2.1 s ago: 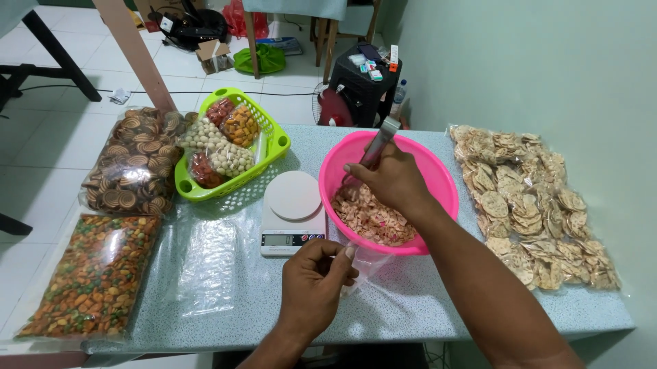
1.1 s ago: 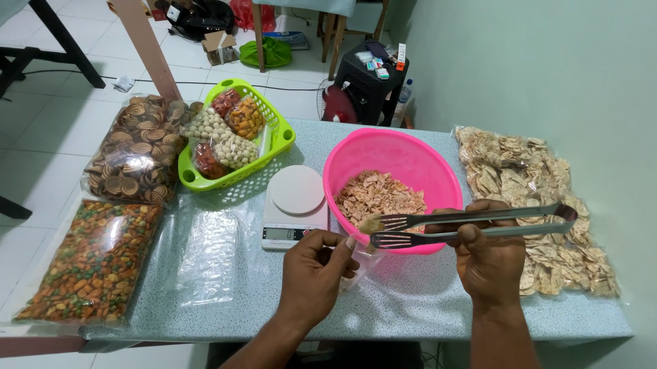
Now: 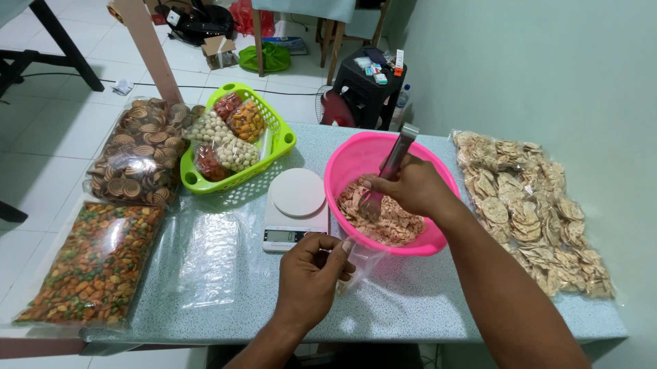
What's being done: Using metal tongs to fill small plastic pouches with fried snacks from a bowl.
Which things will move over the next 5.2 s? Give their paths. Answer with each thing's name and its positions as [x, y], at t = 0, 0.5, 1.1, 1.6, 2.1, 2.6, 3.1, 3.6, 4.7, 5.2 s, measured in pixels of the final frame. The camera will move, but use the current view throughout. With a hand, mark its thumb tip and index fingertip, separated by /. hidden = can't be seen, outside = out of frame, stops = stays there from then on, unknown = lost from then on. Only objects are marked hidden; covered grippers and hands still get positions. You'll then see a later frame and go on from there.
metal tongs: [389, 169] [487, 175] [444, 183] [400, 188] [488, 176] [452, 175] [395, 185] [484, 175] [414, 185] [425, 185]
right hand: [368, 180]/[382, 182] [462, 170]/[464, 166] [415, 186]/[421, 184] [375, 204]/[385, 205] [460, 177]/[461, 170] [421, 181]/[425, 179] [370, 200]/[386, 201] [458, 171]/[460, 169] [384, 194]/[393, 200] [396, 195]/[403, 201]

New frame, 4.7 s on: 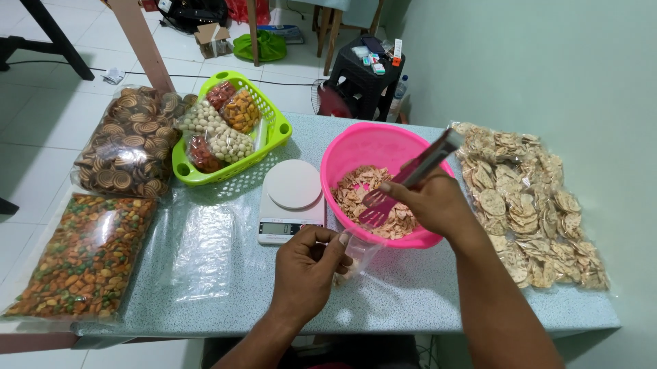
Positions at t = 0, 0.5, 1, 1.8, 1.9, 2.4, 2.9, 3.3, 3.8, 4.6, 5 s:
metal tongs: [412, 177] [423, 177] [465, 186] [416, 177] [415, 176] [481, 163] [412, 174] [437, 162] [410, 177] [403, 173] [446, 154]
right hand: [381, 186]/[390, 192] [394, 187]/[400, 193] [441, 200]/[443, 175] [391, 182]/[407, 184] [391, 186]/[405, 190] [450, 167]/[453, 162] [383, 218]/[383, 203] [412, 165]/[423, 173] [387, 184]/[395, 189] [379, 225]/[388, 202] [402, 191]/[404, 160]

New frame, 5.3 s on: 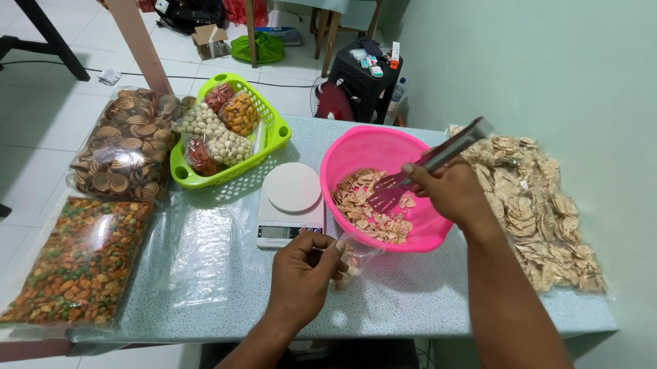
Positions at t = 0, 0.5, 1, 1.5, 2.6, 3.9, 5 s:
metal tongs: [428, 165] [394, 180] [482, 163] [462, 167] [477, 157] [460, 165] [405, 190]
right hand: [404, 167]/[409, 175] [372, 190]/[383, 193] [455, 177]/[458, 159] [430, 175]/[435, 179] [442, 173]/[447, 157] [426, 178]/[435, 168] [376, 201]/[391, 200]

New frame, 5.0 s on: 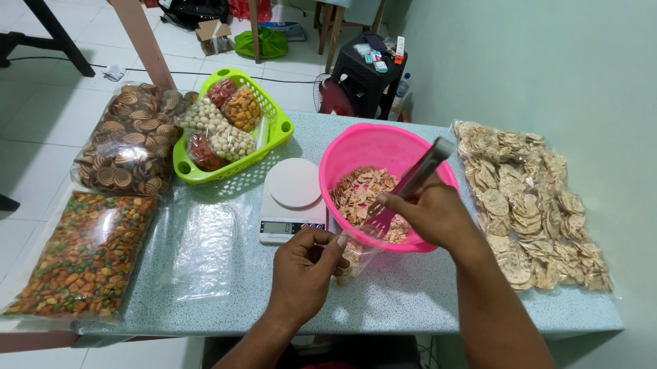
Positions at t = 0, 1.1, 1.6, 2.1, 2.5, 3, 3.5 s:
metal tongs: [408, 187] [477, 164] [409, 142] [432, 153] [486, 155] [454, 195] [527, 258]
left hand: [345, 240]/[343, 249] [341, 241]/[339, 249] [336, 241]/[335, 249] [338, 238]/[336, 247] [342, 239]/[339, 248] [337, 239]/[338, 247] [349, 250]/[347, 262]
right hand: [378, 197]/[393, 196] [428, 187]/[439, 159] [381, 151]/[408, 137] [404, 163]/[411, 167] [455, 164]/[461, 149] [440, 199]/[438, 189] [492, 254]/[496, 255]

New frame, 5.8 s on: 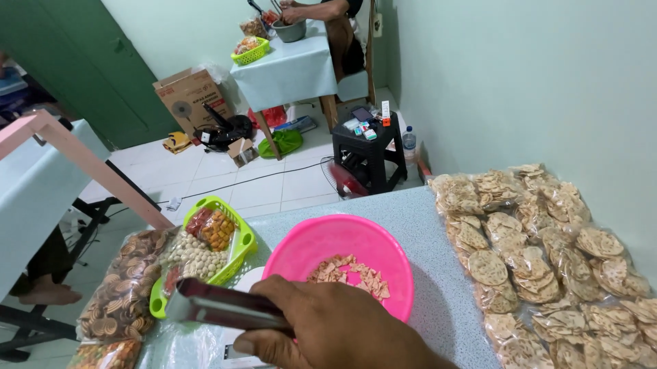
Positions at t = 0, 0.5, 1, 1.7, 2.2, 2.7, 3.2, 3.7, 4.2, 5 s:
metal tongs: [234, 309] [234, 301] [273, 271] outside [241, 348] [229, 352] outside [264, 311] [273, 304] [278, 304]
small clear plastic pouch: hidden hidden outside outside outside outside outside outside [221, 309] [218, 313]
right hand: [240, 341]/[255, 309] [233, 325]/[246, 297] [266, 301]/[272, 283] outside/[249, 359] outside/[257, 349] [255, 365]/[251, 345] outside/[249, 365] [266, 347]/[266, 307] [271, 340]/[274, 295] [273, 340]/[279, 290]

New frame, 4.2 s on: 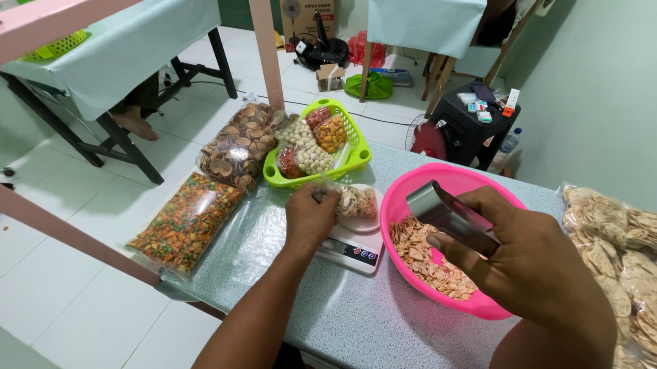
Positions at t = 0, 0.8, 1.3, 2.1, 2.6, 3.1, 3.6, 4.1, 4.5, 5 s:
metal tongs: [452, 218] [452, 221] [443, 216] [431, 214] [584, 195] [575, 196] [469, 206] [398, 230] [399, 228] [503, 202]
small clear plastic pouch: [353, 203] [349, 205] [347, 202] [387, 269] [382, 293] [387, 305] [386, 304] [379, 295] stops
left hand: [336, 191]/[334, 193] [313, 194]/[302, 212] [326, 193]/[327, 198] [382, 277]/[377, 208] [402, 310]/[401, 299] [406, 331]/[406, 305] [406, 328]/[403, 303] [397, 314]/[391, 293] [398, 316]/[390, 298] [398, 312]/[397, 292]
right hand: [439, 248]/[452, 211] [438, 249]/[451, 210] [435, 247]/[446, 211] [407, 254]/[412, 236] [526, 216]/[531, 191] [600, 213]/[531, 193] [456, 215]/[429, 209] [385, 246]/[376, 238] [374, 246]/[386, 232] [476, 209]/[459, 201]

